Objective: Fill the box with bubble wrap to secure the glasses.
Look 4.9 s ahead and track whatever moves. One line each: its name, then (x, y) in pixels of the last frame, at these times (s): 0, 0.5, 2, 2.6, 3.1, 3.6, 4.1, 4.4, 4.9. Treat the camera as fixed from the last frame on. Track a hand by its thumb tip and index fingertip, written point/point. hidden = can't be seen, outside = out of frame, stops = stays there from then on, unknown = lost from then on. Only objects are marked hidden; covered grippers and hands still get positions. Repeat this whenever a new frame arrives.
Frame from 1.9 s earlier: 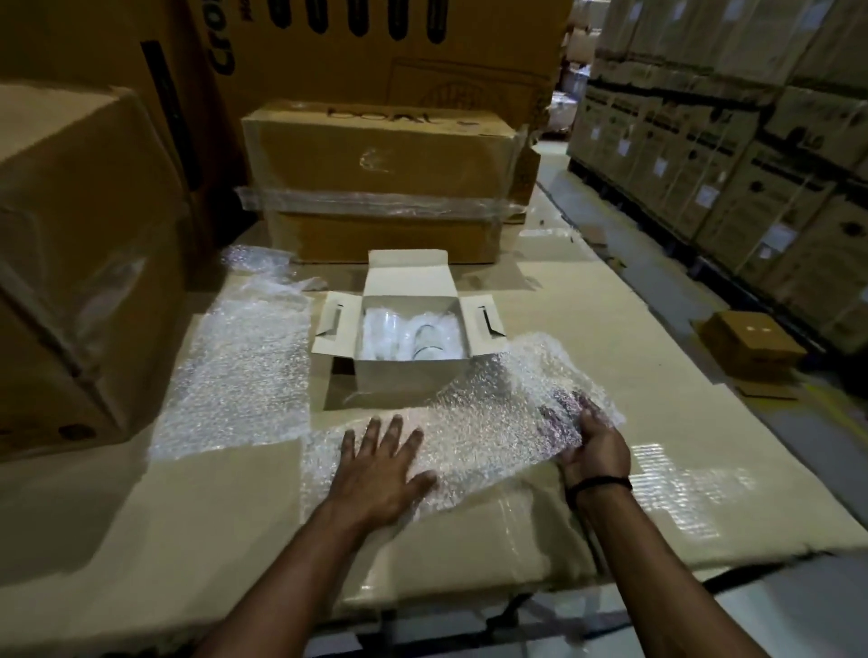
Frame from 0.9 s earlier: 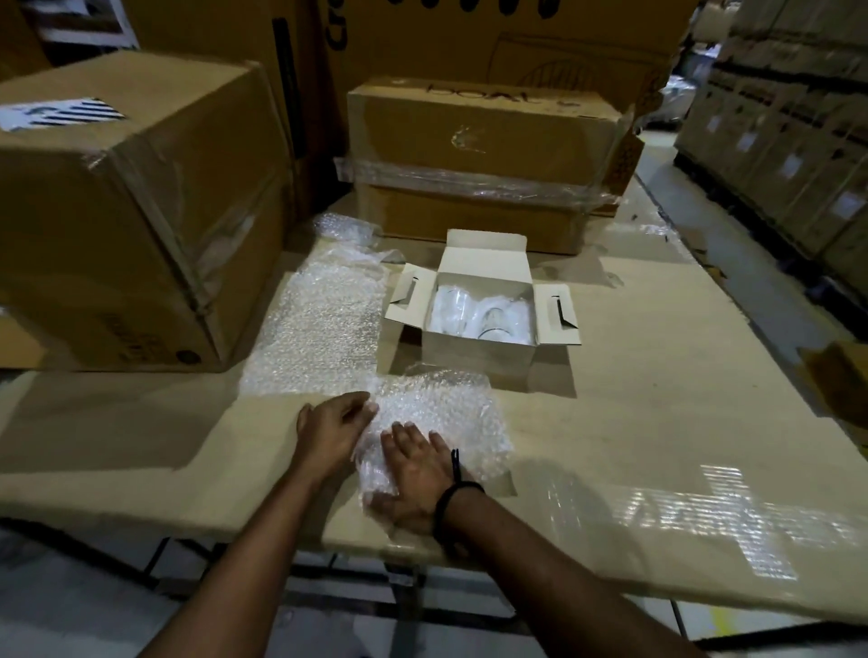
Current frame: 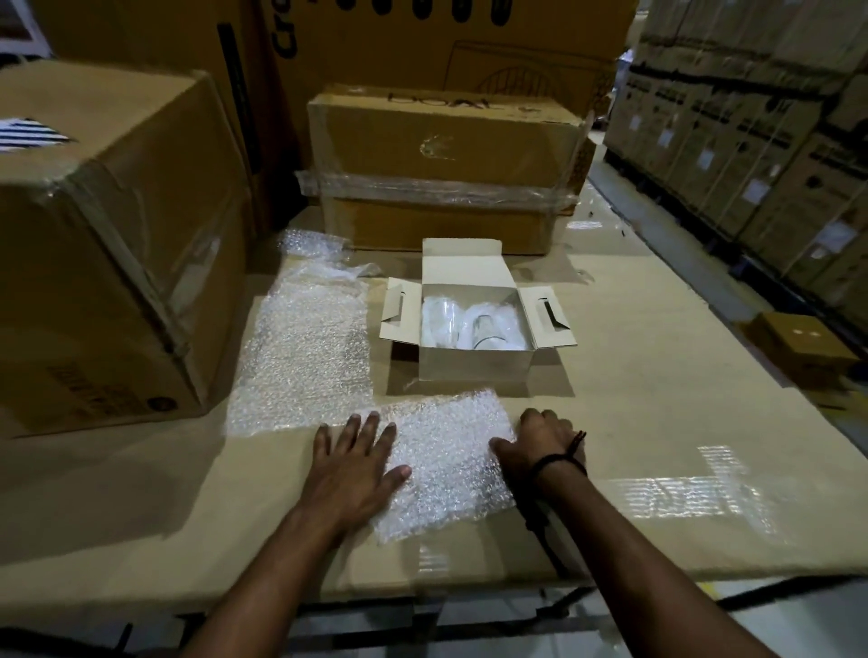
clear bubble wrap sheet: (441, 461) (454, 424) (470, 323) (475, 331) (474, 329) stops
left hand: (408, 466)/(393, 415) (403, 418)/(365, 378) (447, 293)/(454, 279) (461, 286)/(459, 285) (449, 279)/(448, 280) (439, 288)/(439, 282) (442, 321)/(432, 319) (451, 349)/(430, 328) (444, 347)/(434, 334)
right hand: (493, 438)/(522, 426) (509, 402)/(522, 374) (496, 303)/(488, 284) (504, 289)/(489, 284) (516, 287)/(502, 287) (512, 300)/(506, 298) (505, 327)/(511, 311) (505, 350)/(518, 326) (509, 350)/(516, 336)

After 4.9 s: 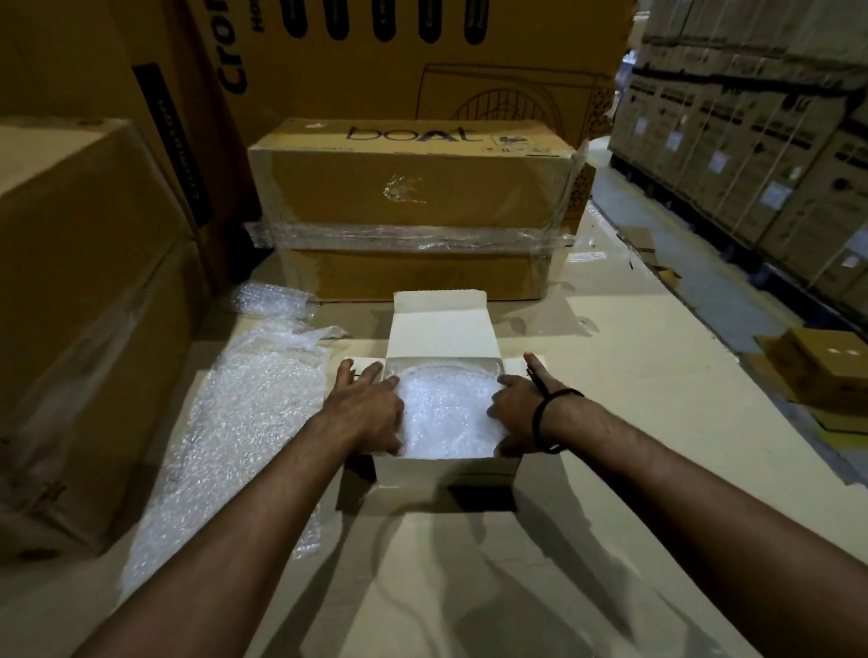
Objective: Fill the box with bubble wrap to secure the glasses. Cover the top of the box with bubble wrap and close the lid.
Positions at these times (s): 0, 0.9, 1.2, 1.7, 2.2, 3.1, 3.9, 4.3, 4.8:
clear bubble wrap sheet: (239, 434) (239, 434) (239, 434) (239, 434) (239, 434) (244, 446) (271, 537) (355, 569) (403, 576)
left hand: (408, 447)/(399, 426) (387, 428)/(388, 406) (398, 442)/(404, 369) (411, 430)/(412, 362) (445, 446)/(411, 361) (262, 497)/(258, 482) (251, 570)/(275, 525) outside/(374, 619) (448, 645)/(422, 548)
right hand: (491, 448)/(502, 422) (494, 404)/(469, 371) (495, 410)/(476, 393) (479, 430)/(475, 382) (486, 447)/(481, 379) (359, 525)/(354, 511) (355, 559)/(354, 555) (539, 527)/(509, 527) (471, 575)/(491, 515)

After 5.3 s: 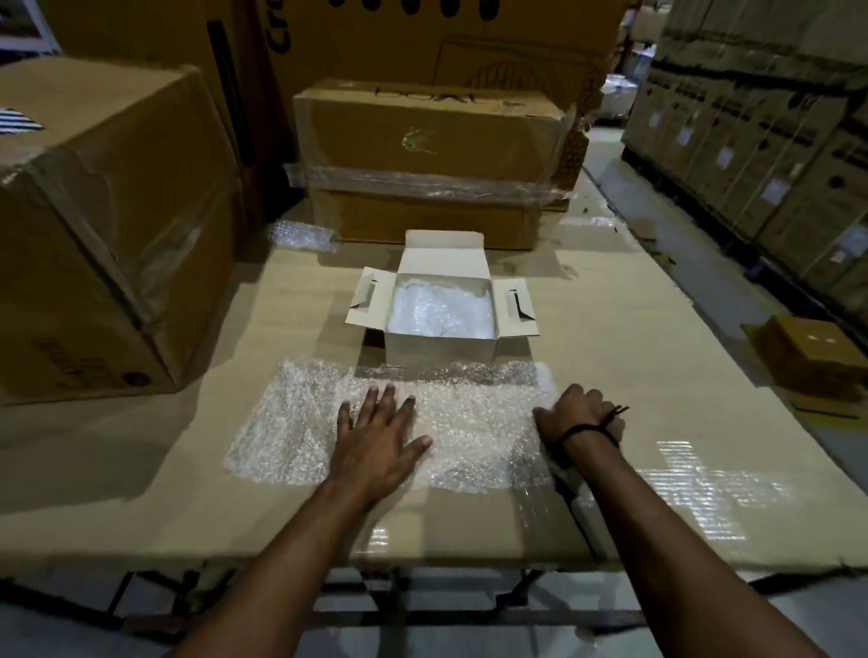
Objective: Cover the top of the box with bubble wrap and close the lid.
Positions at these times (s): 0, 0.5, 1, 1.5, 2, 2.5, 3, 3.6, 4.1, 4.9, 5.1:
clear bubble wrap sheet: (400, 425) (409, 430) (397, 436) (315, 437) (291, 433) (273, 432) (288, 431) (314, 465) (407, 382) (437, 330) (437, 346)
left hand: (430, 434)/(411, 394) (360, 407)/(352, 380) (333, 411)/(309, 376) (256, 409)/(261, 395) (191, 380)/(213, 387) (196, 434)/(198, 378) (256, 424)/(264, 423) (330, 371)/(320, 316) (369, 298)/(371, 303) (402, 274)/(396, 280) (399, 290)/(392, 297)
right hand: (537, 408)/(570, 401) (550, 424)/(561, 412) (502, 379)/(500, 378) (319, 370)/(313, 364) (236, 384)/(249, 361) (321, 407)/(354, 370) (357, 422)/(401, 409) (367, 395)/(363, 379) (471, 314)/(474, 307) (482, 286)/(480, 289) (483, 299)/(482, 302)

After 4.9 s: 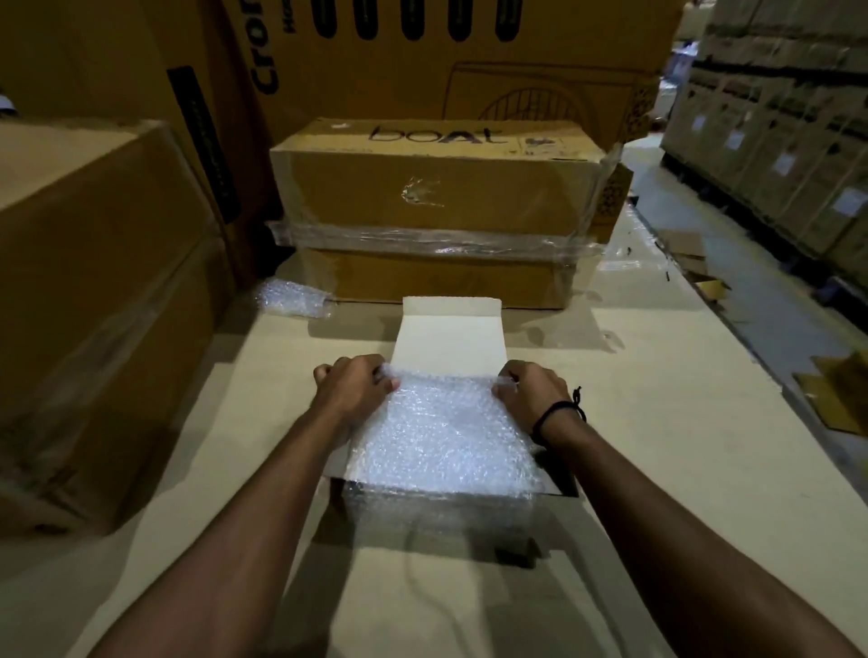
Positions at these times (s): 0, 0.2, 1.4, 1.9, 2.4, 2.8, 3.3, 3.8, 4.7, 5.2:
clear bubble wrap sheet: (441, 445) (440, 472) (438, 479) (436, 478) (439, 477) (439, 476) (438, 476) (440, 479) (439, 477) (435, 463)
left hand: (397, 370)/(390, 376) (392, 394)/(383, 401) (400, 403)/(413, 392) (388, 405)/(399, 392) (390, 424)/(383, 427) (390, 433)/(386, 429) (390, 459)/(389, 444) (401, 478)/(389, 465) (427, 509)/(395, 517) (421, 496)/(401, 525)
right hand: (499, 386)/(497, 388) (501, 406)/(500, 409) (482, 429)/(468, 424) (499, 425)/(491, 425) (482, 451)/(484, 430) (500, 452)/(515, 454) (496, 472)/(499, 442) (495, 487)/(506, 471) (485, 527)/(476, 516) (492, 483)/(470, 486)

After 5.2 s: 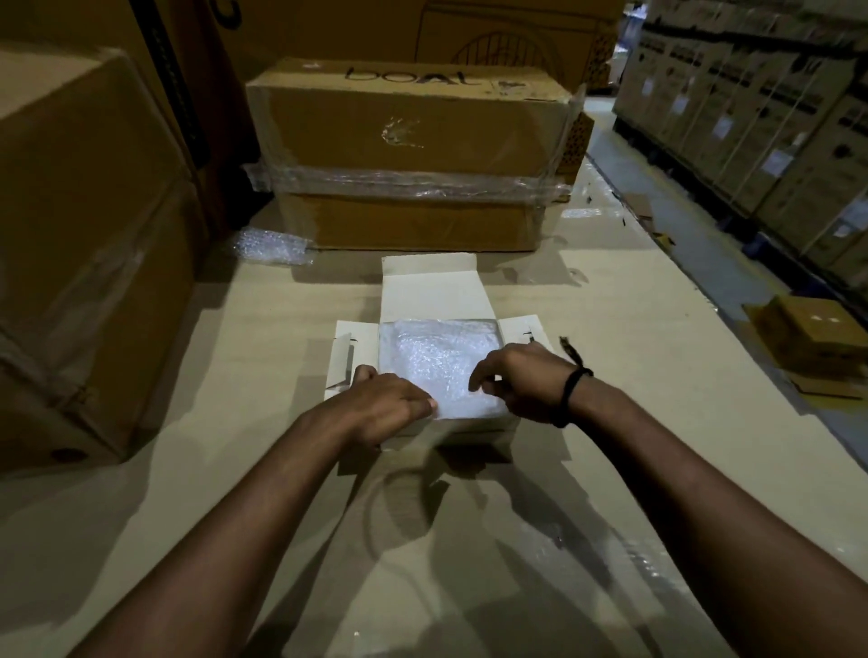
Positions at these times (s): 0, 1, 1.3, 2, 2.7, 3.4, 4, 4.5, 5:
left hand: (428, 395)/(412, 422) (397, 398)/(408, 410) (406, 396)/(412, 405) (455, 384)/(407, 387) (415, 410)/(398, 377) (422, 411)/(395, 388) (451, 407)/(406, 344) (434, 410)/(405, 333) (436, 410)/(414, 333)
right hand: (489, 382)/(469, 388) (515, 389)/(495, 405) (499, 402)/(496, 378) (478, 405)/(486, 360) (491, 410)/(497, 374) (490, 406)/(494, 366) (478, 409)/(489, 383) (478, 401)/(497, 361) (498, 377)/(474, 338)

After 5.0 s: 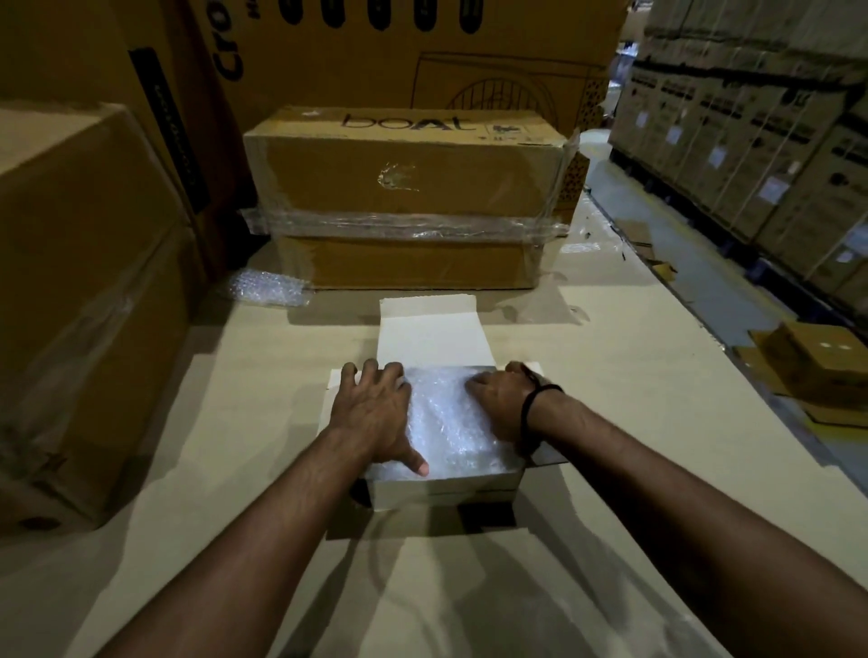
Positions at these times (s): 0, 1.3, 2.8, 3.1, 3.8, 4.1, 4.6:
clear bubble wrap sheet: (445, 422) (435, 432) (441, 428) (441, 426) (423, 422) (426, 421) (437, 423)
left hand: (430, 467)/(407, 383) (419, 364)/(417, 377) (396, 417)/(388, 383) (403, 434)/(393, 400) (406, 468)/(394, 444) (405, 453)/(397, 444) (403, 461)/(394, 427)
right hand: (496, 429)/(470, 386) (468, 391)/(472, 401) (486, 427)/(482, 391) (482, 427)/(479, 394) (456, 468)/(428, 436) (457, 452)/(437, 420) (474, 465)/(462, 397)

